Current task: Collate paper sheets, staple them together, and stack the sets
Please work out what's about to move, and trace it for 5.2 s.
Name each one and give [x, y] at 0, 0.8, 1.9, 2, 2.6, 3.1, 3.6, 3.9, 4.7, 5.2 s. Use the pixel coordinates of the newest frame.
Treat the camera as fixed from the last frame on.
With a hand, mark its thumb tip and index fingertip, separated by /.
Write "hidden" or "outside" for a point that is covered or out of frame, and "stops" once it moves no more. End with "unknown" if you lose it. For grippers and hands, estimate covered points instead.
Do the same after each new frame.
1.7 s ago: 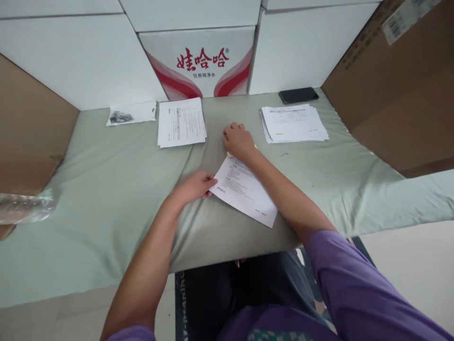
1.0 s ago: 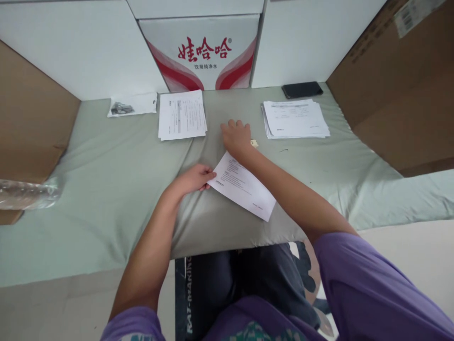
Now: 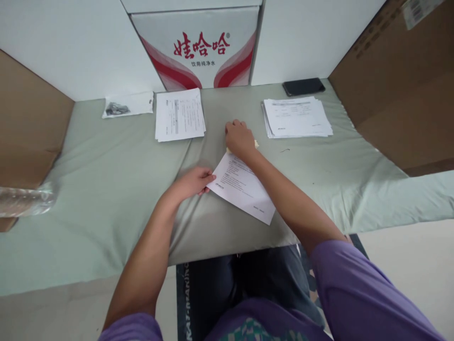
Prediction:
printed paper set: [242, 187] [227, 199] [311, 95] [329, 89] [306, 110] [300, 114] [308, 111] stops
left hand: [216, 178]/[211, 184] [200, 183]/[192, 189] [195, 148]/[192, 150] [196, 150]/[195, 151] [198, 152]/[196, 156] [198, 153]/[197, 156] [198, 153]/[197, 157] [197, 153]/[197, 156] [193, 131]/[194, 130] [189, 126]/[187, 131]
right hand: [232, 131]/[226, 132] [232, 129]/[225, 132] [333, 93]/[336, 104] [346, 93]/[349, 105] [323, 112]/[322, 116] [318, 118]/[321, 120] [323, 95]/[319, 98] [182, 236]/[188, 234] [172, 256]/[174, 251] [173, 256]/[174, 251]

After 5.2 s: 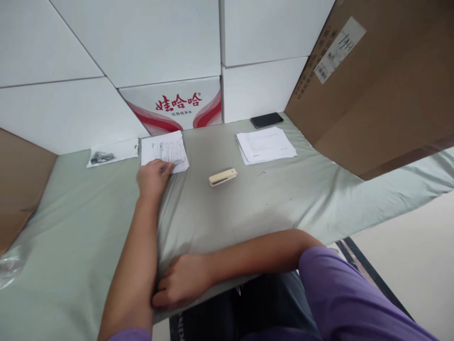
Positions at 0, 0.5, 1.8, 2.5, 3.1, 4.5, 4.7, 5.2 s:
printed paper set: [165, 151] [164, 152] [163, 148] [223, 183] [231, 192] [232, 195] [234, 202] [220, 216]
left hand: [172, 165]/[171, 168] [173, 166]/[175, 172] [168, 161]/[168, 163] [189, 165]/[182, 162] [205, 195]/[202, 188] [208, 193]/[209, 192] [211, 195]/[212, 198] [198, 204]/[200, 203]
right hand: [162, 309]/[164, 301] [162, 309]/[165, 301] [162, 310]/[164, 301] [251, 170]/[243, 163] [252, 181]/[247, 179] [255, 176]/[249, 177] [256, 174]/[253, 175] [246, 193]/[245, 199]

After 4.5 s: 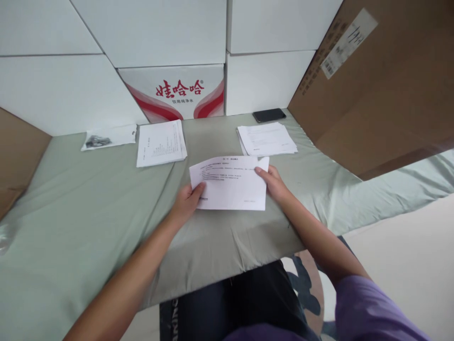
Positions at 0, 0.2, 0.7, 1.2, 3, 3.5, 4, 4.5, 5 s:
printed paper set: [230, 183] [231, 190] [217, 203] [219, 215] hidden [223, 210] stops
left hand: [205, 182]/[207, 182] [208, 185]/[209, 189] [194, 192]/[196, 192] [199, 195]/[197, 202] unknown
right hand: [255, 168]/[248, 169] [255, 166]/[252, 168] [243, 184]/[243, 192] [243, 186]/[239, 188] [208, 150]/[206, 152] [208, 149]/[206, 152] [210, 152]/[207, 152] [207, 154]/[205, 154] [207, 155]/[202, 153]

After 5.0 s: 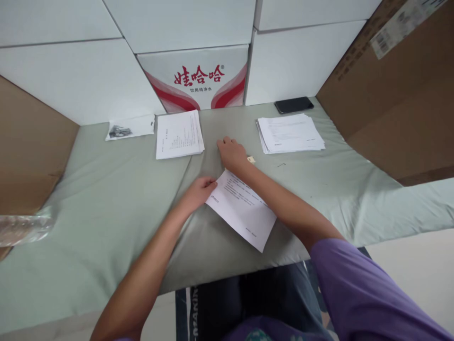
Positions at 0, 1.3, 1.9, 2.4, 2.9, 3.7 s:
printed paper set: [241, 208] [231, 216] [224, 169] [246, 183] [266, 160] [290, 133]
left hand: [219, 183]/[219, 189] [214, 187]/[211, 192] [184, 165]/[185, 169] [209, 181]/[210, 183] [220, 182]/[219, 182] [220, 184]/[220, 185]
right hand: [225, 149]/[220, 146] [223, 147]/[221, 145] [246, 146]/[246, 151] [274, 171]/[268, 173] unknown

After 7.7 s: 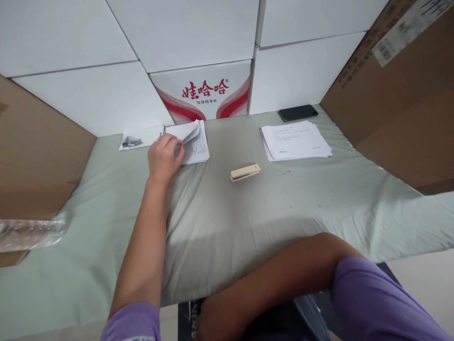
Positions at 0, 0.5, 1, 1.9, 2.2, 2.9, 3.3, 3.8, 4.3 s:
printed paper set: [184, 135] [176, 143] [225, 198] [236, 193] [237, 195] [214, 219] [227, 229] [238, 227] [251, 222]
left hand: [182, 147]/[184, 147] [134, 135]/[118, 124] [200, 183]/[193, 167] [207, 187]/[206, 178] [209, 188]/[210, 181] [183, 180]/[196, 190] [204, 201]/[203, 201] [213, 203]/[213, 203] [220, 210]/[218, 212]

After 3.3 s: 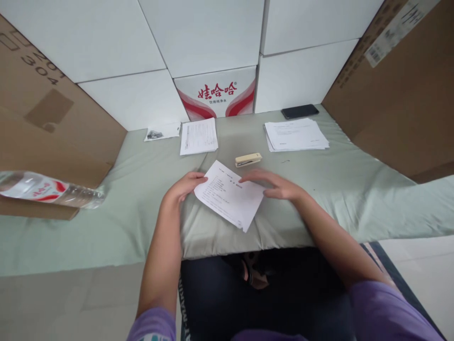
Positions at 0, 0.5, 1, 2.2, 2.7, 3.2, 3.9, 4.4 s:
printed paper set: [230, 194] [239, 198] [251, 195] [251, 194] [249, 194] [251, 196] [249, 194] [233, 186]
left hand: [212, 180]/[211, 181] [220, 180]/[219, 182] [225, 188]/[223, 190] [226, 186]/[225, 188] [226, 187]/[225, 188] [226, 187]/[225, 189] [226, 187]/[224, 188] [208, 178]/[205, 179]
right hand: [258, 195]/[240, 183] [252, 177]/[246, 179] [264, 174]/[254, 177] [240, 144]/[235, 144] [239, 146]/[236, 145] [233, 148]/[231, 149] [238, 145]/[232, 145] [238, 137]/[234, 138]

